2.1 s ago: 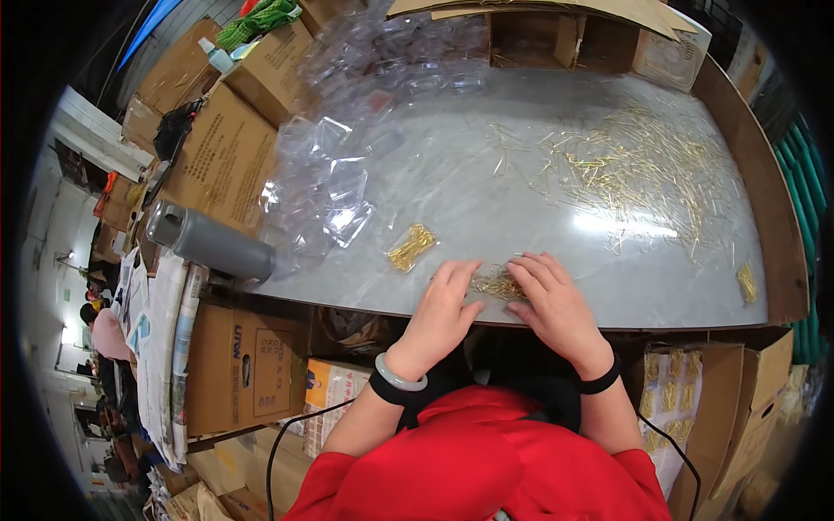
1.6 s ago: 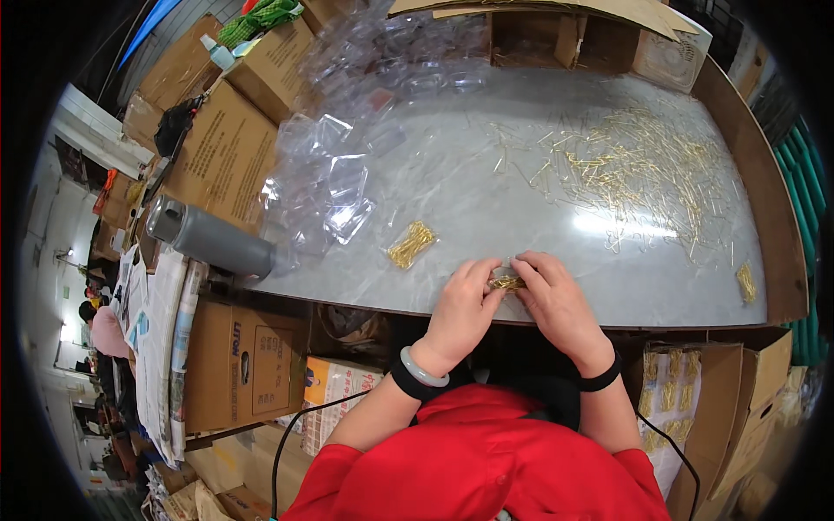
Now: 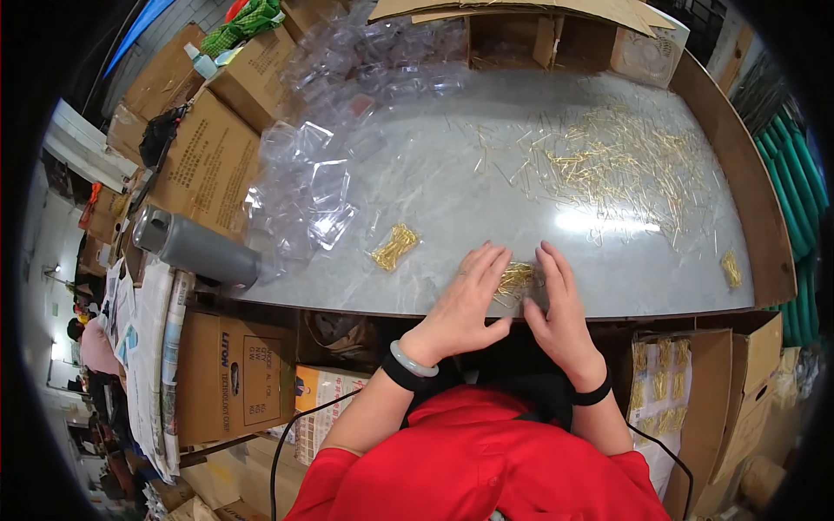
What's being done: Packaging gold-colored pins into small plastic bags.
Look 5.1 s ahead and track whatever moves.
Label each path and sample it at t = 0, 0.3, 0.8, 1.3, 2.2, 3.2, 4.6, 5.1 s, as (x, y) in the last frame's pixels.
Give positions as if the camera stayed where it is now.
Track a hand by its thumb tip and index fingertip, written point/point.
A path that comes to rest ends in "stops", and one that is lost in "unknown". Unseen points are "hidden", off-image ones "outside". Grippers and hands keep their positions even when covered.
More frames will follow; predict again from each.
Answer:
bunch of gold pins: (517, 280) (516, 276) (510, 280) (509, 283) hidden (484, 277) stops
clear pack of gold pins: (394, 246) (394, 246) (394, 246) (394, 246) (394, 246) (401, 252) (419, 225) (419, 218)
left hand: (509, 311)/(509, 252) (503, 298)/(511, 256) (486, 288)/(504, 256) (488, 287)/(503, 265) (487, 300)/(495, 247) (385, 267)/(390, 273) (387, 230)/(398, 238) (343, 209)/(361, 214)
right hand: (532, 301)/(539, 250) (518, 300)/(528, 241) (500, 318)/(513, 264) (516, 308)/(518, 299) (507, 300)/(504, 257) (504, 295)/(501, 263) (512, 284)/(506, 260) (508, 287)/(502, 263)

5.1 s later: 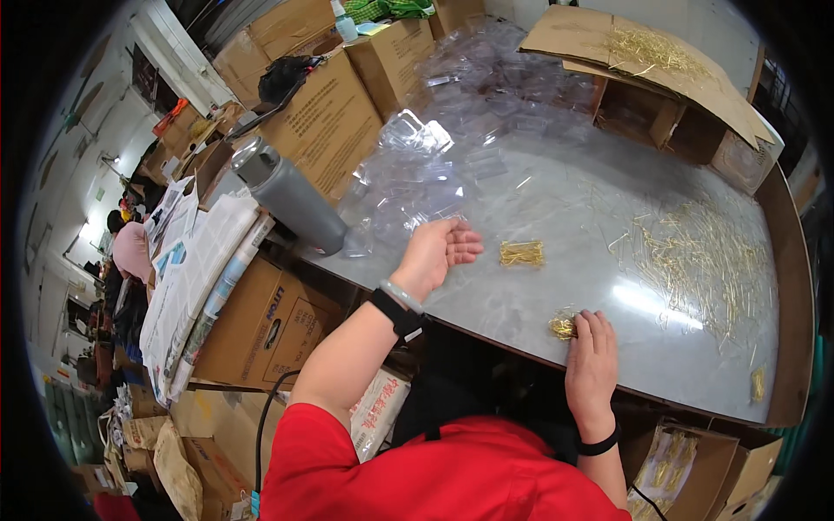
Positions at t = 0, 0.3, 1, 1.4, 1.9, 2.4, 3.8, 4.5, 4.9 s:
bunch of gold pins: (562, 326) (565, 326) (522, 367) (519, 381) (533, 341) (532, 347) (556, 336) stops
clear plastic blister tray: (440, 224) (502, 327) (520, 372) (521, 379) (533, 341) (533, 345) (557, 339) stops
left hand: (454, 217)/(467, 227) (476, 331)/(483, 321) (515, 379)/(524, 360) (514, 389)/(527, 350) (519, 350)/(519, 303) (518, 353)/(533, 321) (546, 358)/(550, 313) (545, 359)/(550, 317) (545, 361)/(552, 324)
right hand: (578, 341)/(581, 318) (579, 342)/(583, 318) (548, 377)/(545, 349) (539, 390)/(535, 368) (550, 354)/(550, 334) (549, 355)/(550, 335) (580, 339)/(586, 327) (576, 345)/(577, 327) (577, 325)/(578, 310)

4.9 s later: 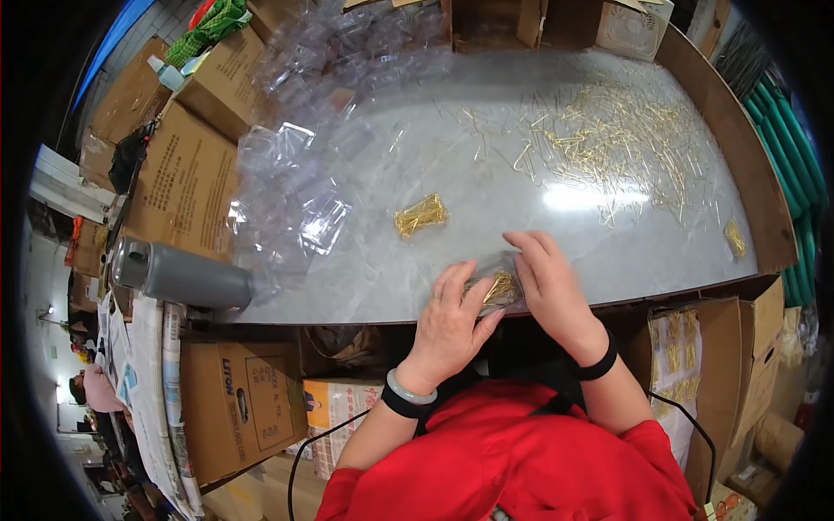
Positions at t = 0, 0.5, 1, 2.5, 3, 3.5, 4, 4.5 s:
bunch of gold pins: (496, 287) (517, 264) (517, 272) (515, 271) (492, 278) (506, 275) (470, 262) (466, 260)
clear plastic blister tray: (498, 285) (517, 264) (517, 273) (515, 272) (493, 276) (506, 275) (469, 261) (466, 260)
left hand: (497, 314)/(485, 275) (496, 302)/(469, 260) (521, 297)/(505, 244) (513, 303)/(506, 257) (474, 300)/(450, 224) (505, 298)/(490, 247) (485, 295)/(459, 251) (489, 293)/(461, 248)
right hand: (512, 264)/(506, 248) (531, 297)/(538, 301) (537, 270)/(540, 263) (516, 291)/(526, 240) (510, 296)/(501, 258) (514, 267)/(517, 205) (412, 155)/(408, 123) (483, 169)/(490, 130)

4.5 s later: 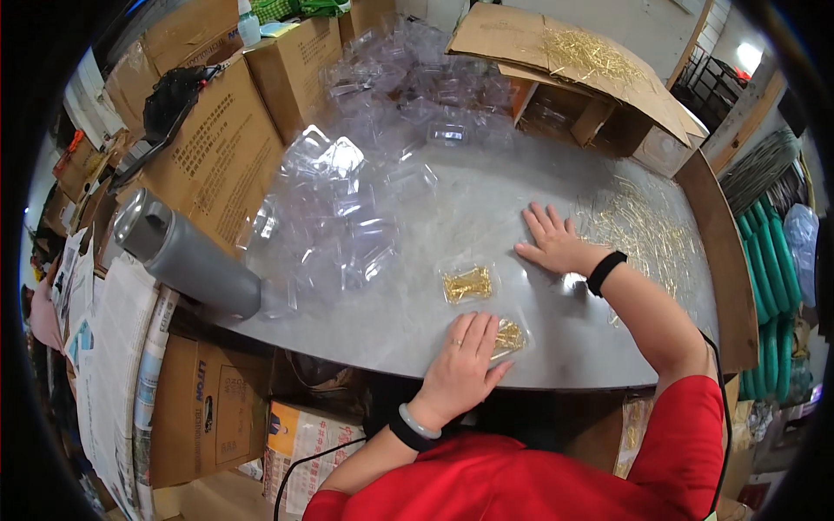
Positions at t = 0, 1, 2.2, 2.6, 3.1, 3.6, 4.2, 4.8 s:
bunch of gold pins: (508, 336) (496, 315) stops
clear plastic blister tray: (508, 336) (496, 315) stops
bunch of gold pins: hidden (545, 311) (548, 335) (541, 342) (544, 347) (551, 352) (541, 352) (535, 341)
left hand: (506, 365)/(494, 321) (508, 378)/(511, 352) (523, 369)/(525, 318) (519, 368)/(518, 308) (542, 380)/(548, 320) (536, 371)/(550, 327) (536, 371)/(547, 316) (526, 369)/(535, 316)
right hand: (515, 249)/(527, 214) (535, 345)/(551, 310) (545, 347)/(579, 305) (553, 366)/(562, 336) (567, 359)/(564, 343) (573, 359)/(578, 311) (558, 347)/(547, 316) (545, 357)/(553, 331)

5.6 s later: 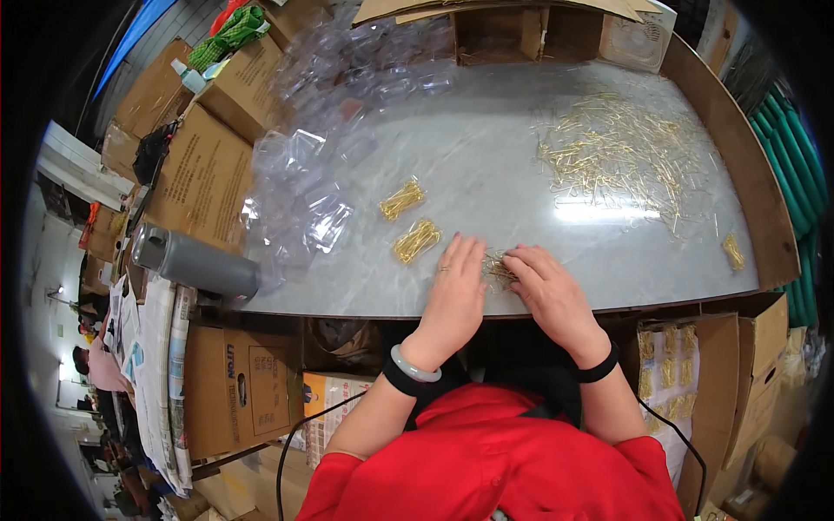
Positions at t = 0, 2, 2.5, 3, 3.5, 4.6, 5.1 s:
bunch of gold pins: (496, 268) (525, 280) (510, 280) (506, 285) (514, 284) stops
left hand: (482, 278)/(485, 249) (508, 296)/(516, 248) (496, 295)/(502, 260) (494, 294)/(500, 266) (494, 295)/(503, 269) (501, 299)/(510, 274) (496, 301)/(510, 272)
right hand: (514, 288)/(509, 259) (538, 301)/(541, 241) (526, 298)/(517, 265) (517, 300)/(511, 264) (588, 262)/(574, 229) (538, 266)/(543, 238) (537, 266)/(534, 244)

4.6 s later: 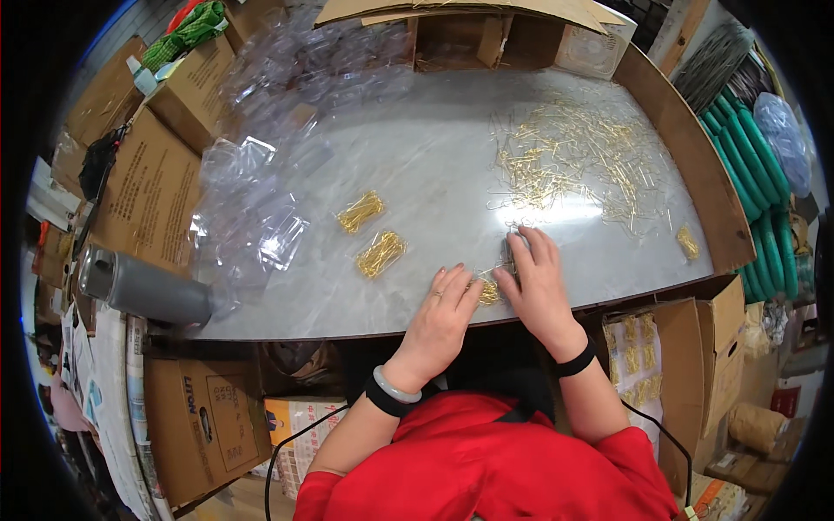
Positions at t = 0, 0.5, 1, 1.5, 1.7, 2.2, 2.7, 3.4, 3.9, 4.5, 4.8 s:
bunch of gold pins: (487, 290) (484, 294) (485, 289) (487, 288) (486, 291) (484, 286) (485, 290) (480, 287) (475, 286) (461, 291) (453, 293)
left hand: (468, 307)/(477, 281) (464, 309)/(477, 280) (468, 306)/(477, 268) (466, 307)/(478, 265) (464, 307)/(476, 265) (462, 304)/(474, 264) (465, 305)/(478, 266) (463, 305)/(469, 257) (462, 305)/(469, 263) (460, 300)/(462, 254) (453, 314)/(439, 272)
right hand: (503, 271)/(507, 243) (502, 271)/(498, 250) (512, 282)/(501, 269) (498, 283)/(503, 239) (502, 281)/(497, 247) (500, 282)/(489, 246) (513, 291)/(508, 274) (509, 291)/(499, 284) (487, 282)/(484, 252) (479, 297)/(464, 260) (475, 298)/(462, 266)

